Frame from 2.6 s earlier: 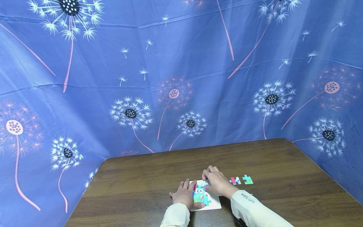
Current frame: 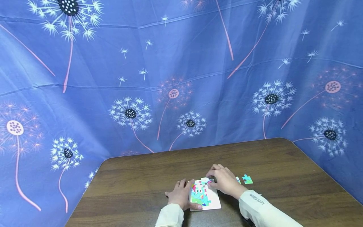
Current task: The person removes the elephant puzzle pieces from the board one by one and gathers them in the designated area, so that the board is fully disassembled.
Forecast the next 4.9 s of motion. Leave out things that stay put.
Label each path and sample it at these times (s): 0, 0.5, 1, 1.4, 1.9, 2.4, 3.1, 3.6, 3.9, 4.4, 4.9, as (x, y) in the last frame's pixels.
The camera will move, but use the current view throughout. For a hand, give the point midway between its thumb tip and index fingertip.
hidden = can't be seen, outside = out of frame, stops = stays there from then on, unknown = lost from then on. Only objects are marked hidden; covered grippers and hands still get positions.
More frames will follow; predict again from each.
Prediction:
white, blue and pink puzzle piece: (206, 182) (212, 182) (219, 184) (223, 186) (226, 191) stops
right hand: (211, 184) (218, 185) (224, 187) (229, 190) (232, 195) (232, 197) (232, 196) (224, 194) (220, 194) (213, 195) (209, 195)

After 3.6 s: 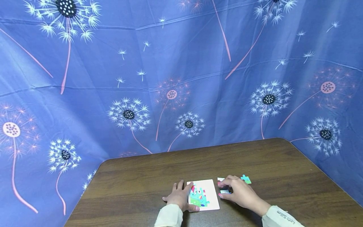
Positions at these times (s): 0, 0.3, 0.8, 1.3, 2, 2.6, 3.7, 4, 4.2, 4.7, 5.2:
blue elephant face puzzle piece: (201, 192) (201, 192) (201, 192) (201, 192) (201, 194) (201, 193) (202, 192) (203, 191) (204, 191) (210, 189) (215, 190)
right hand: (223, 195) (219, 195) (212, 196) (207, 196) (207, 197) (207, 198) (209, 194) (209, 193) (210, 193) (215, 192) (220, 191)

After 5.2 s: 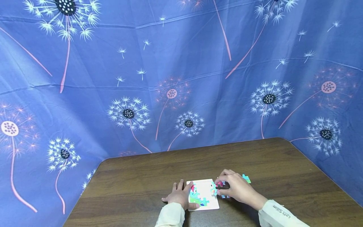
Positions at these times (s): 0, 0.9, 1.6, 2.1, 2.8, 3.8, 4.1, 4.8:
blue elephant face puzzle piece: (214, 189) (225, 188) (234, 189) (238, 191) stops
right hand: (219, 191) (231, 192) (241, 193) (245, 195) (245, 197) (234, 194) (228, 194) (217, 199)

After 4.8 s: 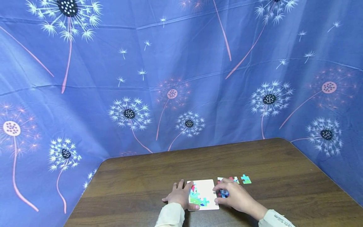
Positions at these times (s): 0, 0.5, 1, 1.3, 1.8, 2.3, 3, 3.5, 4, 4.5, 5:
green and blue elephant legs puzzle piece: (204, 202) (204, 202) (204, 202) (204, 202) (203, 202) (202, 202) (205, 200) (207, 199) (207, 199) (208, 198) (212, 194)
right hand: (217, 200) (212, 201) (210, 204) (209, 205) (209, 205) (209, 206) (212, 203) (212, 202) (213, 203) (213, 201) (217, 197)

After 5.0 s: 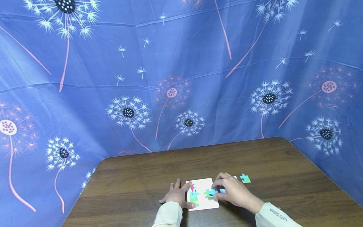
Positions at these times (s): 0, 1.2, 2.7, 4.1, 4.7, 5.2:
green and blue elephant legs puzzle piece: (211, 193) (229, 189) (247, 188) (252, 190) stops
right hand: (216, 196) (234, 193) (254, 191) (258, 193) (247, 191) (237, 190)

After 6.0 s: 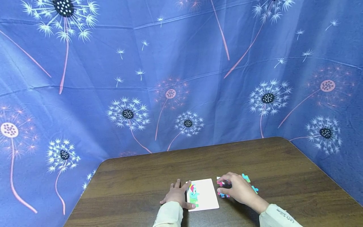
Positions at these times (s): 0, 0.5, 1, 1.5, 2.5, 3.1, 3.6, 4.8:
right hand: (221, 190) (215, 190) (209, 190) (204, 191) (199, 193) (199, 194) (198, 189) (199, 190)

